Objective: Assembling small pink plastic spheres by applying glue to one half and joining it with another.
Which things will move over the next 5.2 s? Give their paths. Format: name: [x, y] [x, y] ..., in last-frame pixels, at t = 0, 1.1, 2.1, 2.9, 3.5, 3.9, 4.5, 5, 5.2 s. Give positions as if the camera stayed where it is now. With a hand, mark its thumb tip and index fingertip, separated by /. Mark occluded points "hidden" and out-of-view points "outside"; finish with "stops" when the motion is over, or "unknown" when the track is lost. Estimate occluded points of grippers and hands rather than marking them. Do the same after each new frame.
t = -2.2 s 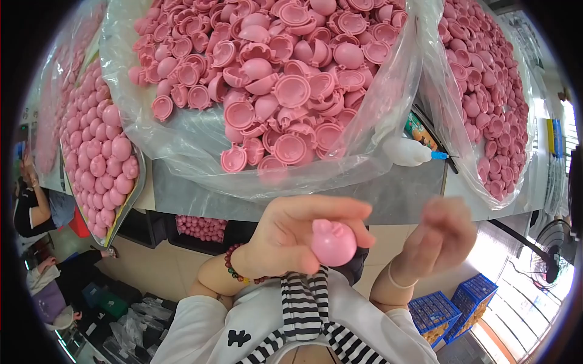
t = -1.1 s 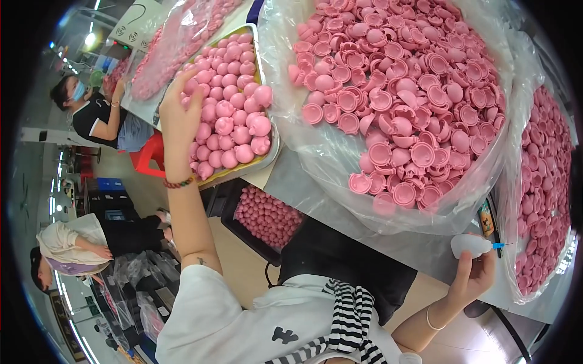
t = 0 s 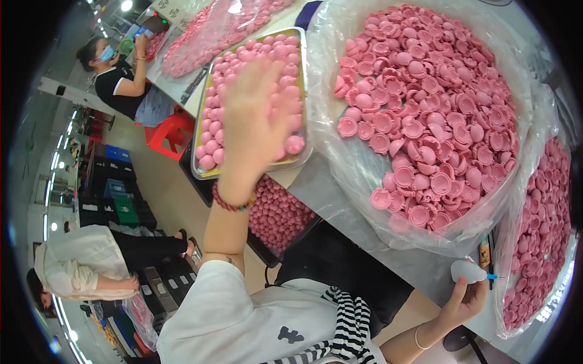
glue bottle with blue nozzle: [469, 272] [481, 287] [467, 300] [458, 330] [466, 324] [463, 324] [477, 258] stops
left hand: [291, 93]/[283, 64] [364, 155]/[364, 151] [415, 289]/[436, 265] [415, 300]/[433, 267] [406, 297]/[435, 275] [406, 287]/[433, 273] [404, 285]/[436, 277] [412, 289]/[437, 266] [414, 279]/[437, 263]
right hand: [462, 277]/[472, 268] [485, 287]/[498, 269] [447, 321]/[455, 289] outside/[453, 316] outside/[464, 312] outside/[463, 313] [487, 280]/[507, 277] [507, 289]/[518, 283] [508, 294]/[518, 289]

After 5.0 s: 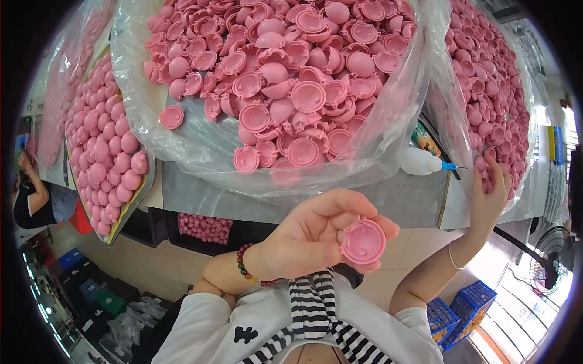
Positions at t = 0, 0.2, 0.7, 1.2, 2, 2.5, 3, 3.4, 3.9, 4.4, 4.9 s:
glue bottle with blue nozzle: [421, 162] [421, 162] [421, 162] [421, 162] [421, 162] [421, 162] [421, 162] [436, 176] [431, 192] [436, 194] [406, 269]
pink plastic half shell: [363, 241] [361, 232] [368, 238] [370, 236] [369, 237] [365, 235] [354, 246] [348, 229] [182, 192] hidden hidden
pink plastic half shell: hidden [485, 166] [422, 191] [416, 192] [381, 239] [368, 240] [357, 251] [347, 231] [183, 193] hidden hidden
pink plastic half shell: [171, 116] [171, 116] [171, 116] [171, 116] [171, 116] [171, 116] [171, 116] [171, 116] [171, 116] [176, 114] [270, 176]
left hand: [342, 253]/[364, 205] [337, 240]/[363, 198] [360, 274]/[367, 215] [355, 235]/[377, 207] [361, 250]/[375, 217] [363, 263]/[375, 215] [346, 286]/[370, 229] [323, 229]/[359, 217] [185, 209]/[181, 185] [186, 125]/[179, 109] [355, 250]/[352, 225]
right hand: [479, 168]/[489, 157] [484, 172]/[491, 162] [418, 199]/[433, 182] [413, 204]/[428, 182] [373, 242]/[394, 226] [367, 250]/[380, 245] [422, 232]/[450, 221] [426, 181]/[439, 167] [429, 198]/[437, 177] [437, 198]/[439, 175] [419, 292]/[397, 229]

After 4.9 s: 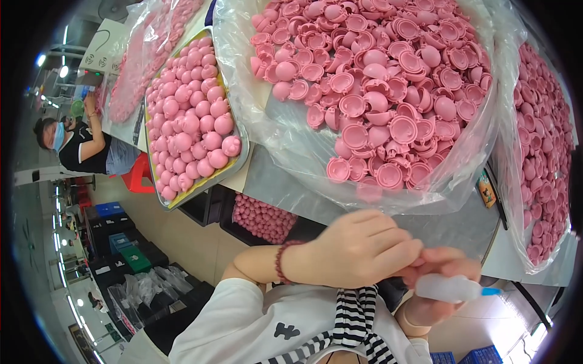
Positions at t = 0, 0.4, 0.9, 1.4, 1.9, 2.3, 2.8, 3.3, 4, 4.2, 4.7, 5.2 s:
glue bottle with blue nozzle: [448, 288] [458, 271] [477, 299] [464, 301] [469, 292] [485, 285] [470, 199] stops
pink plastic half shell: [364, 194] [418, 257] [420, 249] [418, 249] [417, 249] [414, 237] [410, 276] [422, 268] [427, 262] stops
pink plastic half shell: hidden hidden hidden hidden hidden hidden hidden [470, 229] [437, 266] [434, 264] [428, 263] [424, 266]
left hand: [407, 269]/[412, 245] [410, 268]/[424, 235] [400, 267]/[423, 227] [395, 266]/[418, 228] [397, 269]/[421, 231] [399, 250]/[415, 226] [382, 266]/[419, 250] [405, 275]/[423, 240] [414, 279]/[432, 242] [413, 273]/[432, 245] [420, 277]/[440, 240] [417, 281]/[431, 252]
right hand: [452, 312]/[447, 258] [450, 304]/[456, 251] [453, 347]/[479, 282] [438, 352]/[457, 281] [448, 347]/[467, 272] [457, 328]/[489, 274] [526, 222]/[537, 216] [466, 230]/[482, 228] [426, 270]/[450, 252] [422, 265]/[444, 247] [423, 263]/[440, 260] [428, 274]/[451, 264]

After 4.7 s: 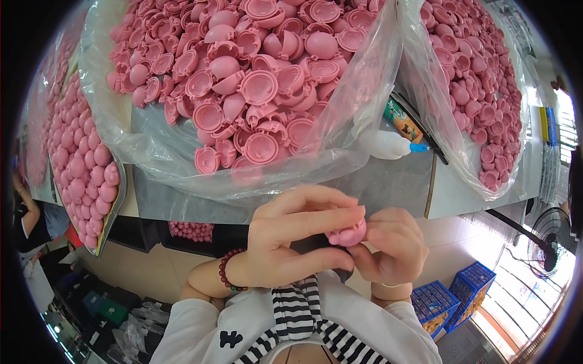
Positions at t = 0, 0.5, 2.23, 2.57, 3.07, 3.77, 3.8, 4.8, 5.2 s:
glue bottle with blue nozzle: [387, 145] [387, 145] [422, 210] [392, 261] [435, 267] [409, 280] [409, 280] [396, 136] [396, 136]
pink plastic half shell: [345, 232] [338, 242] hidden hidden hidden hidden hidden hidden hidden
pink plastic half shell: [351, 236] [341, 247] hidden hidden hidden hidden hidden hidden hidden
pink plastic half shell: hidden hidden [174, 157] [331, 241] [337, 230] [330, 231] [330, 230] [328, 258] [329, 254]
left hand: [347, 255]/[355, 207] [334, 271]/[348, 225] [180, 156]/[167, 139] [324, 259]/[331, 214] [317, 254]/[333, 201] [316, 258]/[328, 206] [316, 258]/[327, 206] [312, 262]/[323, 231] [307, 256]/[334, 219]
right hand: [348, 234]/[365, 230] [357, 247]/[381, 230] [411, 223]/[406, 185] [380, 295]/[371, 239] [426, 318]/[432, 241] [402, 343]/[400, 248] [402, 342]/[399, 246] [395, 151]/[422, 125] [473, 155]/[480, 143]

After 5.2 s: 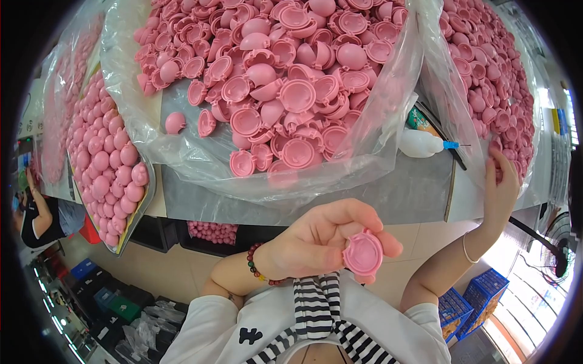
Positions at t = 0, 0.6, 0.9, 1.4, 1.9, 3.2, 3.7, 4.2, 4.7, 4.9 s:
glue bottle with blue nozzle: [422, 144] [422, 144] [422, 144] [422, 144] [422, 144] [441, 176] [421, 184] [422, 186] [449, 260] [447, 293]
pink plastic half shell: [363, 254] [362, 238] [359, 246] [365, 236] [361, 244] [343, 260] [80, 154] hidden hidden hidden
pink plastic half shell: hidden [431, 189] [415, 181] [378, 237] [367, 246] [344, 261] [81, 155] hidden hidden hidden
pink plastic half shell: [175, 123] [175, 123] [175, 123] [175, 123] [175, 123] [175, 123] [175, 123] [180, 123] [362, 239] [371, 237]
left hand: [342, 256]/[367, 221] [357, 273]/[356, 214] [347, 261]/[362, 211] [360, 249]/[367, 213] [367, 268]/[375, 221] [326, 293]/[360, 249] [86, 156]/[80, 141] [182, 130]/[176, 111] [357, 260]/[372, 209] [361, 261]/[364, 205]
right hand: [490, 161]/[497, 149] [440, 191]/[443, 177] [429, 188]/[434, 168] [372, 240]/[386, 223] [363, 246]/[375, 241] [431, 183]/[442, 163] [413, 194]/[422, 172] [413, 195]/[423, 173] [431, 299]/[462, 249] [435, 343]/[449, 275]

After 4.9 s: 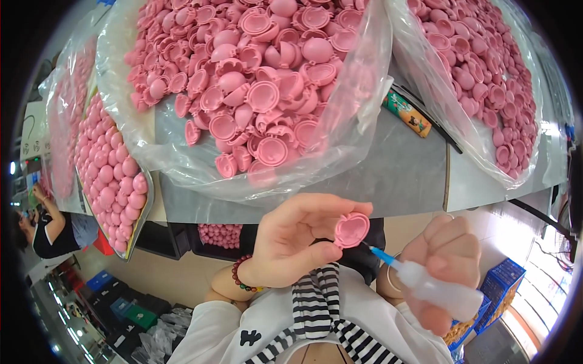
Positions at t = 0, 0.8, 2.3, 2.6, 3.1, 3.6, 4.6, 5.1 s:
glue bottle with blue nozzle: [435, 288] [414, 277] [397, 136] stops
pink plastic half shell: [352, 230] [347, 230] [340, 233] [330, 237] [342, 238] [346, 226] [354, 229] [349, 237]
pink plastic half shell: hidden hidden hidden [503, 153] [444, 162] [425, 180] [356, 236] [351, 240]
left hand: [341, 255]/[341, 197] [331, 254]/[341, 206] [327, 270]/[334, 201] [305, 250]/[337, 201] [322, 251]/[342, 196] [331, 251]/[345, 195] [359, 262]/[360, 215] [351, 268]/[356, 221]
right hand: [424, 345]/[435, 268] [390, 331]/[401, 243] [483, 145]/[491, 136] [500, 147]/[510, 134] [448, 163]/[449, 149] [423, 187]/[432, 170] [359, 239]/[364, 238] [354, 248]/[364, 248]

